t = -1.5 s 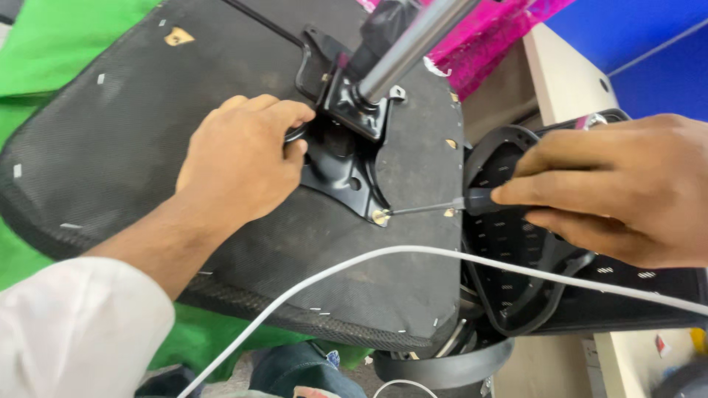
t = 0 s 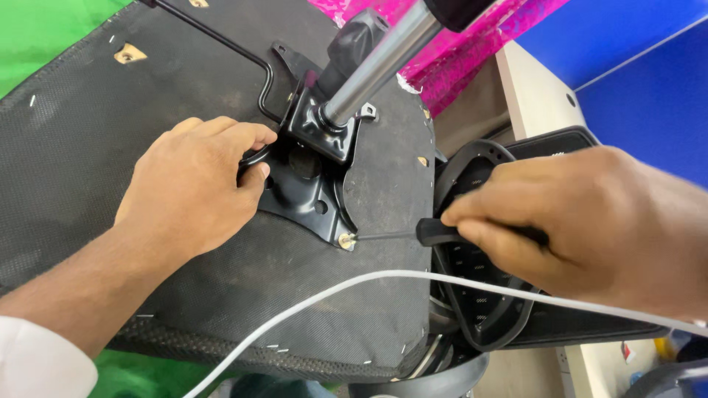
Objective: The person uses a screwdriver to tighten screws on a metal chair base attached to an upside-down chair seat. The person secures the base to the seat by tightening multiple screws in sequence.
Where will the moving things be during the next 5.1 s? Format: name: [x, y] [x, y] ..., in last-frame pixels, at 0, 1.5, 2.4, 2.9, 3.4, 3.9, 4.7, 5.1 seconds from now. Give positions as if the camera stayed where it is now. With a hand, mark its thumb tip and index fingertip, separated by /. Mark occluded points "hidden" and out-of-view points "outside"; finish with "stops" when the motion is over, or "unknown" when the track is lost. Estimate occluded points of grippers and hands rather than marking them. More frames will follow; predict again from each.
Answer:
black-handled screwdriver: [436, 231] [465, 224] [475, 220] [466, 223] [446, 209] [469, 198] [456, 207] [464, 220]
left hand: [260, 172]/[264, 141] [230, 178]/[258, 177] [240, 173]/[261, 172] [231, 175]/[253, 175] [229, 171]/[249, 173] [233, 167]/[252, 168] [240, 170]/[256, 171] [230, 171]/[246, 169]
right hand: [472, 226]/[456, 199] [495, 209]/[494, 208] [503, 224]/[503, 205] [491, 192]/[491, 196] [487, 221]/[453, 196] [508, 214]/[478, 184] [495, 219]/[462, 184] [490, 204]/[476, 183]

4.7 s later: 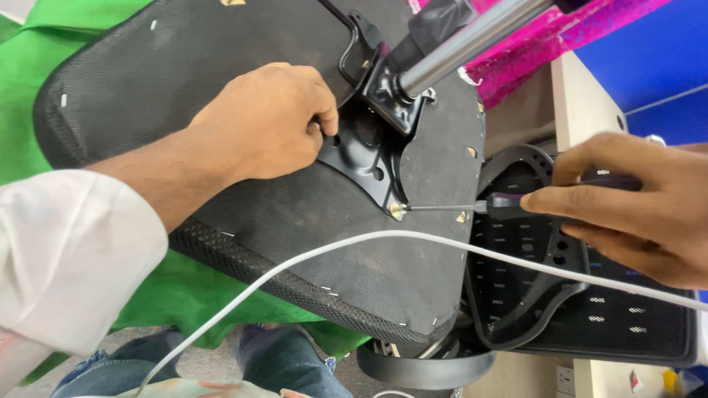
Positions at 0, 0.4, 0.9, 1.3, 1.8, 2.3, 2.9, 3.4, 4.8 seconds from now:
black-handled screwdriver: [503, 206] [504, 221] [512, 211] [504, 204] [506, 216] [562, 200] [565, 203] [550, 199] [566, 217]
left hand: [306, 128]/[318, 132] [297, 127]/[310, 129] [304, 129]/[321, 121] [303, 127]/[318, 122] [479, 211]/[518, 134] [565, 242]/[608, 204] [555, 261]/[558, 174] [517, 243]/[514, 226] [537, 244]/[555, 203]
right hand: [540, 224]/[514, 184] [537, 209]/[524, 188] [544, 235]/[521, 197] [561, 222]/[533, 192] [559, 186]/[556, 213] [585, 174]/[593, 141] [565, 199]/[581, 197] [559, 236]/[557, 180] [580, 181]/[592, 217]

